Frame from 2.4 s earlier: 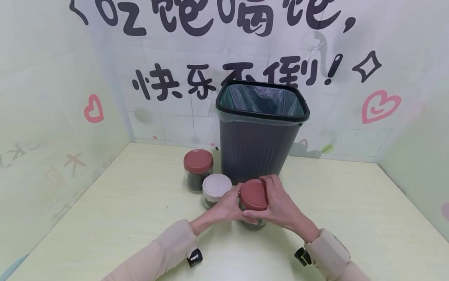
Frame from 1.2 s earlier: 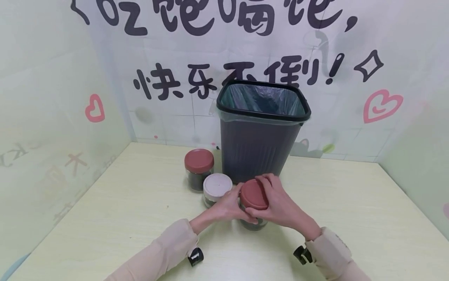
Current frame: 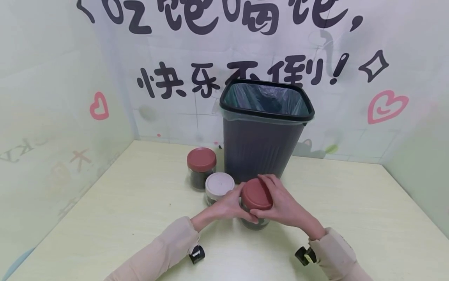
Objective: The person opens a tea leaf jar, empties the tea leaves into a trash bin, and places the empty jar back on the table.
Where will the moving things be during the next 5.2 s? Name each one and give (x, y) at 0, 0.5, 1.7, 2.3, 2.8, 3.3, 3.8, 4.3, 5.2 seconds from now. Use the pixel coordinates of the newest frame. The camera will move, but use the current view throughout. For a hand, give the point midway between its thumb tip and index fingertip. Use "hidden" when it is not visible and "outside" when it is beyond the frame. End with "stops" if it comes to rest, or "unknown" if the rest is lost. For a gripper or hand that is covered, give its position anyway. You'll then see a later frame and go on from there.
clear tea jar: (255, 213) (255, 213) (256, 211) (257, 207) (258, 206) stops
red jar lid: (257, 194) (258, 193) (262, 190) (278, 188) (289, 190) (289, 193) stops
right hand: (248, 193) (248, 192) (251, 191) (267, 188) (281, 190) (281, 193) (281, 196) (277, 194) (285, 179)

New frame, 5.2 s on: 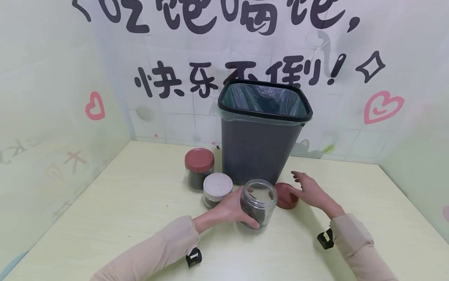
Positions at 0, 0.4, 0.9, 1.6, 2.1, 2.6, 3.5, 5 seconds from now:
clear tea jar: (258, 204) (247, 185) (216, 154) (190, 112) (193, 96) (204, 85) (222, 76) (235, 76)
left hand: (249, 206) (240, 188) (212, 155) (184, 115) (185, 99) (194, 89) (210, 78) (226, 75)
right hand: (283, 179) (293, 159) (307, 124) (292, 112) (289, 113) (291, 111) (296, 111) (296, 111)

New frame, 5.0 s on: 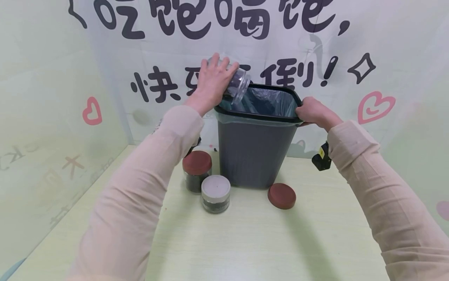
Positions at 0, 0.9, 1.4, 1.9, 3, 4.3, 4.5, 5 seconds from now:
clear tea jar: (230, 80) (232, 78) (231, 77) (233, 78) (235, 80) (238, 83) (239, 82) (243, 84)
left hand: (221, 78) (224, 78) (225, 76) (228, 74) (234, 77) (239, 86) stops

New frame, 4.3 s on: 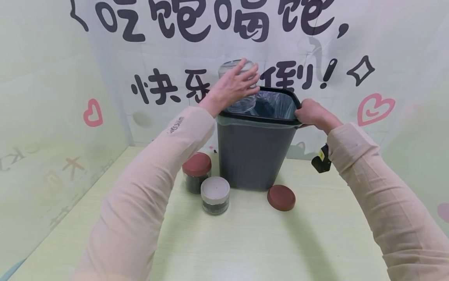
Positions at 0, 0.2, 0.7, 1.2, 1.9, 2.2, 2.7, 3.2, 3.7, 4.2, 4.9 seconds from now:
clear tea jar: (237, 85) (239, 84) (243, 86) (244, 86) (246, 86) (248, 86) (247, 87) (243, 87) (241, 83) (230, 77) (215, 71)
left hand: (238, 88) (239, 87) (239, 85) (237, 83) (238, 88) (240, 88) (240, 92) (244, 88) (238, 77) (220, 73) (204, 74)

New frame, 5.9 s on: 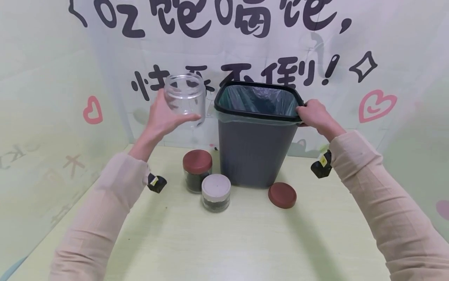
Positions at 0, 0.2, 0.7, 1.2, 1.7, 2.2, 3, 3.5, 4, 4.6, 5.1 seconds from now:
clear tea jar: (186, 101) (188, 113) (206, 145) (233, 162) (253, 174) (261, 187) (264, 195) (267, 194) (268, 193) (273, 191) (280, 191)
left hand: (180, 102) (183, 115) (201, 146) (228, 163) (247, 177) (254, 188) (255, 197) (257, 197) (256, 196) (261, 196) (266, 195)

